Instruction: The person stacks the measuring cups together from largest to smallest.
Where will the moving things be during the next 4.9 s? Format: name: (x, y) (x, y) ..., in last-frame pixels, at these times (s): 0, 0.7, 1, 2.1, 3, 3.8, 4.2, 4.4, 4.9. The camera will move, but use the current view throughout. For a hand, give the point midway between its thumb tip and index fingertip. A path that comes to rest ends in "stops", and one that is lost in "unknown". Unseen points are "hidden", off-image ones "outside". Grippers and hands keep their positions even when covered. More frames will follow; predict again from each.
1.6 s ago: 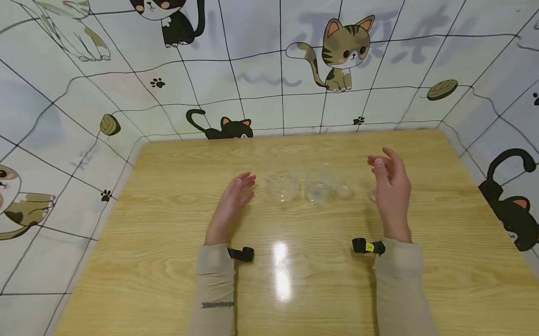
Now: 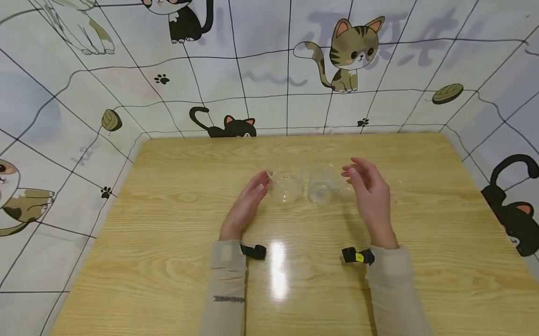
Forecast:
right hand: (354, 165) (333, 171) (323, 175) (303, 190) (300, 193) (299, 189) (299, 189) stops

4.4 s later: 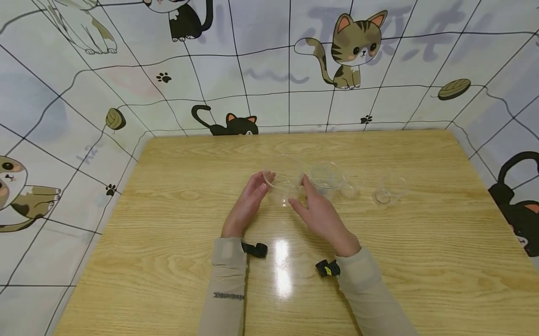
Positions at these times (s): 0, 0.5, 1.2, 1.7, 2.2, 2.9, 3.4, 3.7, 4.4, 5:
left hand: (271, 180) (272, 179) (273, 180) (276, 183) (276, 184) (278, 185) stops

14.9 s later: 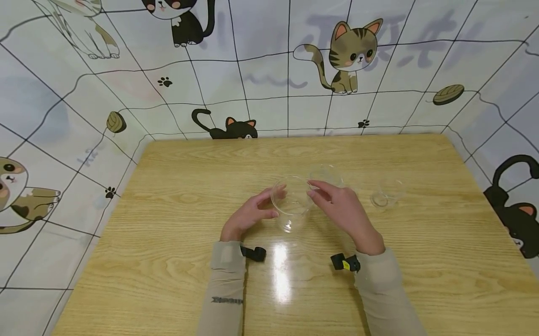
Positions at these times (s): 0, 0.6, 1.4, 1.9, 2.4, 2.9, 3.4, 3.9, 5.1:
left hand: (285, 200) (285, 201) (285, 201) (285, 203) (285, 205) (286, 206) (287, 206) (290, 205) (291, 209)

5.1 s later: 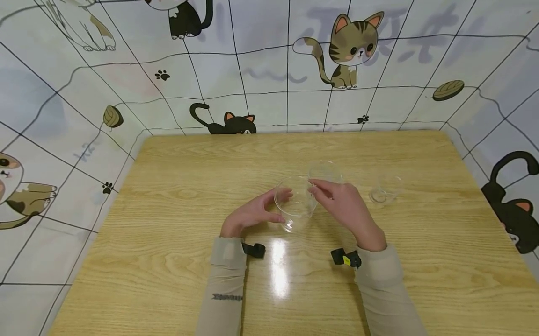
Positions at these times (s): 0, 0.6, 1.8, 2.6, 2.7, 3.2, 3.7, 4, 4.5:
right hand: (313, 187) (314, 185) (314, 185) (320, 178) (323, 176) (328, 171) stops

